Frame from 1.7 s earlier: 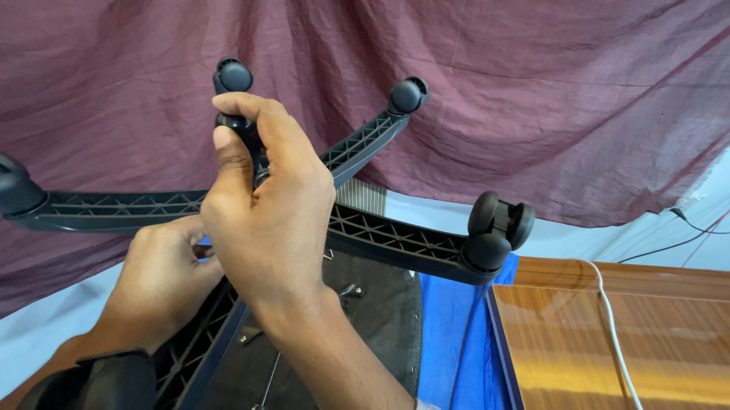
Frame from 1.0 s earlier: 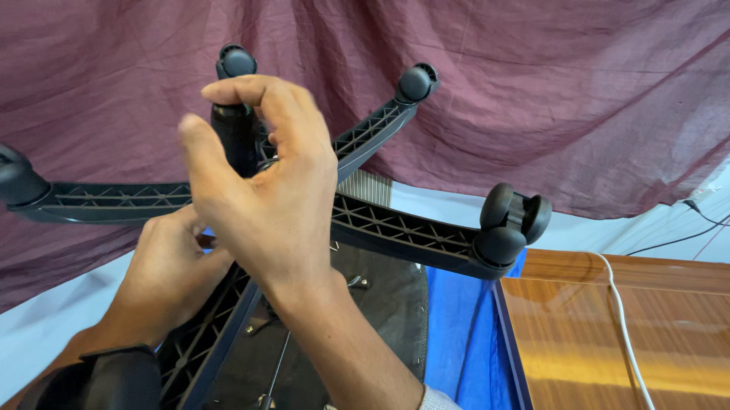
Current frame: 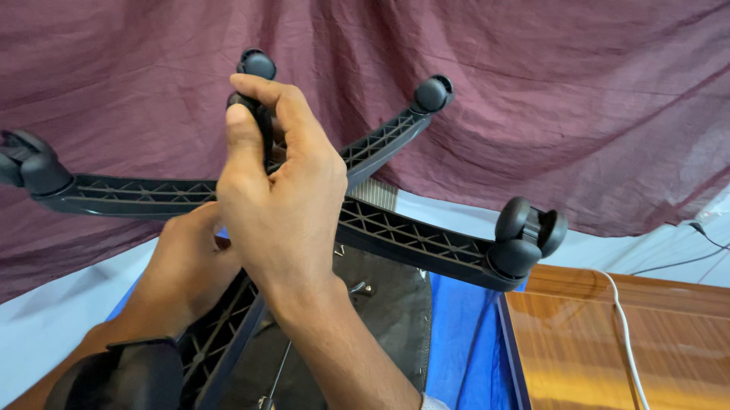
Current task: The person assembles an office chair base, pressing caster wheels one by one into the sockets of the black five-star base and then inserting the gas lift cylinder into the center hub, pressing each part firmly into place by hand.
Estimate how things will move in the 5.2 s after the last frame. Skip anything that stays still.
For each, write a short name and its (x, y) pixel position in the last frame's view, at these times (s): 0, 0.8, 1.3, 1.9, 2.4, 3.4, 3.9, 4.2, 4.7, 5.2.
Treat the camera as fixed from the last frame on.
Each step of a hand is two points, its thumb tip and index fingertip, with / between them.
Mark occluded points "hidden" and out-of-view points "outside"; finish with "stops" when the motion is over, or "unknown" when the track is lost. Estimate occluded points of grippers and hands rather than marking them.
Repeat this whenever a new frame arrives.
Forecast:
black-handled screwdriver: (260, 139) (260, 141) (261, 143) (257, 156) (265, 166) (273, 131) (258, 160) (242, 138) (253, 142) (263, 137)
left hand: (264, 236)/(253, 221) (264, 247)/(264, 219) (261, 240)/(261, 216) (252, 240)/(257, 213) (263, 259)/(260, 238) (262, 236)/(247, 225) (260, 249)/(263, 214) (259, 247)/(252, 219) (254, 249)/(247, 236) (264, 247)/(261, 226)
right hand: (234, 118)/(234, 93) (203, 96)/(238, 88) (220, 103)/(251, 88) (259, 97)/(279, 65) (226, 144)/(265, 132) (221, 122)/(269, 92) (219, 138)/(241, 122) (202, 126)/(224, 91) (203, 111)/(221, 93) (225, 105)/(255, 75)

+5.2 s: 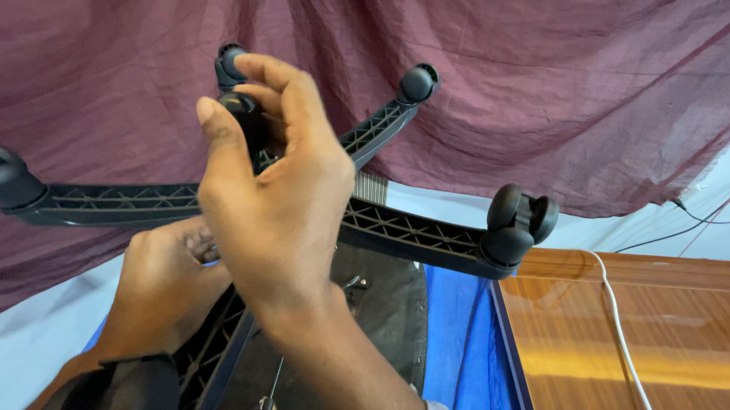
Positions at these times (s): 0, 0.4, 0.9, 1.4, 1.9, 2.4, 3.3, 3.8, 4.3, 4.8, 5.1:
black-handled screwdriver: (251, 139) (239, 138) (247, 130) (237, 129) (241, 123) (210, 121) (222, 123) (222, 123) (220, 164) (229, 152) (238, 136)
left hand: (257, 250)/(253, 229) (252, 259)/(256, 232) (252, 256)/(245, 233) (248, 258)/(242, 225) (240, 253)/(227, 229) (235, 258)/(227, 231) (246, 245)/(235, 232) (250, 246)/(240, 233) (257, 247)/(247, 233) (261, 246)/(249, 223) (259, 250)/(250, 227)
right hand: (210, 107)/(239, 74) (182, 101)/(217, 85) (198, 102)/(222, 83) (191, 101)/(213, 86) (208, 95)/(217, 77) (168, 88)/(197, 70) (174, 87)/(206, 92) (178, 85)/(192, 83) (219, 94)/(227, 82) (227, 94)/(253, 77) (205, 98)/(231, 100)

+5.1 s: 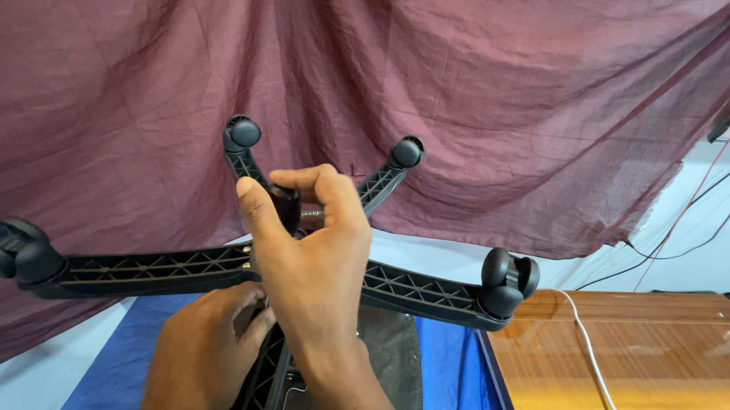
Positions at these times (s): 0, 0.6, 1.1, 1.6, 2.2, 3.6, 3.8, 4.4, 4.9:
black-handled screwdriver: (284, 214) (269, 238) (273, 239) (278, 242) (282, 234) (277, 234) stops
left hand: (280, 309)/(268, 286) (281, 312)/(277, 278) (280, 310)/(282, 287) (287, 315)/(291, 290) (282, 310)/(282, 289) (281, 309)/(273, 289) (278, 310)/(276, 288) (276, 312)/(270, 291) (275, 309)/(268, 287)
right hand: (258, 185)/(277, 184) (259, 178)/(274, 169) (267, 187)/(272, 170) (273, 186)/(280, 166) (288, 179)/(288, 163) (251, 189)/(271, 183) (266, 180)/(272, 165) (272, 196)/(268, 174) (272, 186)/(274, 170)

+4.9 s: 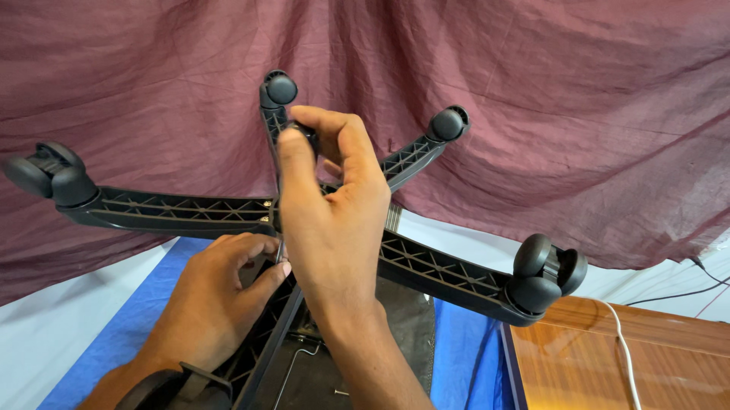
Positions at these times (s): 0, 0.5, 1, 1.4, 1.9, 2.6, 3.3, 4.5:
left hand: (285, 269)/(281, 246) (285, 266)/(277, 242) (283, 269)/(287, 244) (289, 267)/(295, 243) (289, 270)/(295, 246) (295, 268)/(295, 209) (291, 264)/(299, 240) (297, 265)/(298, 242)
right hand: (288, 133)/(293, 118) (273, 141)/(267, 110) (293, 142)/(289, 115) (282, 143)/(291, 101) (271, 147)/(283, 118) (291, 149)/(299, 117) (295, 136)/(289, 112) (294, 126)/(294, 114)

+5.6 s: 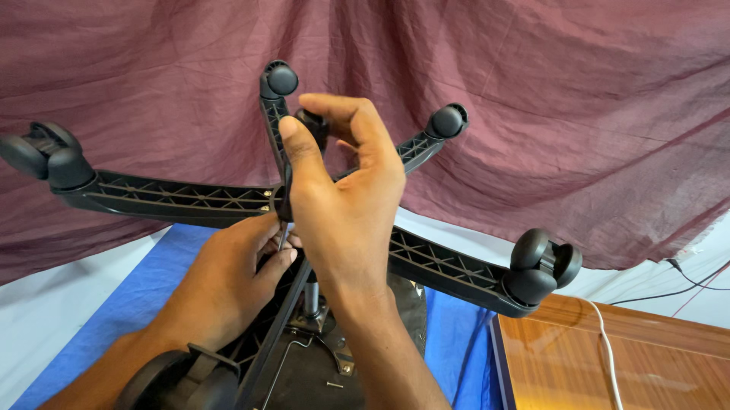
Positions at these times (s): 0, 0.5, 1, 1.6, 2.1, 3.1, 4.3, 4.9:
black-handled screwdriver: (292, 177) (290, 176) (298, 177) (291, 178) (305, 164) (338, 187) (328, 191) (335, 184)
left hand: (296, 250)/(303, 228) (292, 251)/(297, 228) (292, 253)/(299, 228) (294, 252)/(300, 228) (288, 244)/(297, 198) (305, 267)/(313, 251) (317, 267)/(315, 250) (308, 269)/(311, 239)
right hand: (286, 123)/(302, 108) (280, 120)/(299, 113) (295, 115)/(314, 109) (289, 116)/(302, 99) (321, 112)/(323, 75) (319, 144)/(347, 127) (344, 136)/(365, 105) (347, 133)/(358, 118)

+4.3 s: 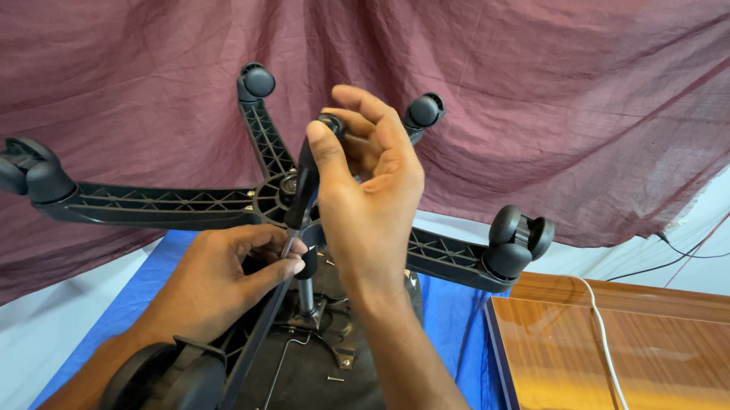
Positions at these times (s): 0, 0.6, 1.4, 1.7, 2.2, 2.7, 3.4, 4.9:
black-handled screwdriver: (307, 184) (313, 178) (302, 184) (291, 189) (294, 193) (299, 188) (304, 190) (280, 194)
left hand: (305, 262)/(304, 246) (297, 264)/(299, 236) (297, 268)/(292, 254) (287, 271)/(281, 256) (289, 271)/(284, 255) (293, 268)/(287, 251) (288, 267)/(283, 245) (269, 266)/(266, 244)
right hand: (318, 130)/(336, 98) (320, 126)/(331, 112) (317, 129)/(326, 107) (270, 136)/(294, 117) (278, 128)/(296, 112) (308, 130)/(315, 102) (295, 137)/(315, 117) (259, 142)/(274, 124)

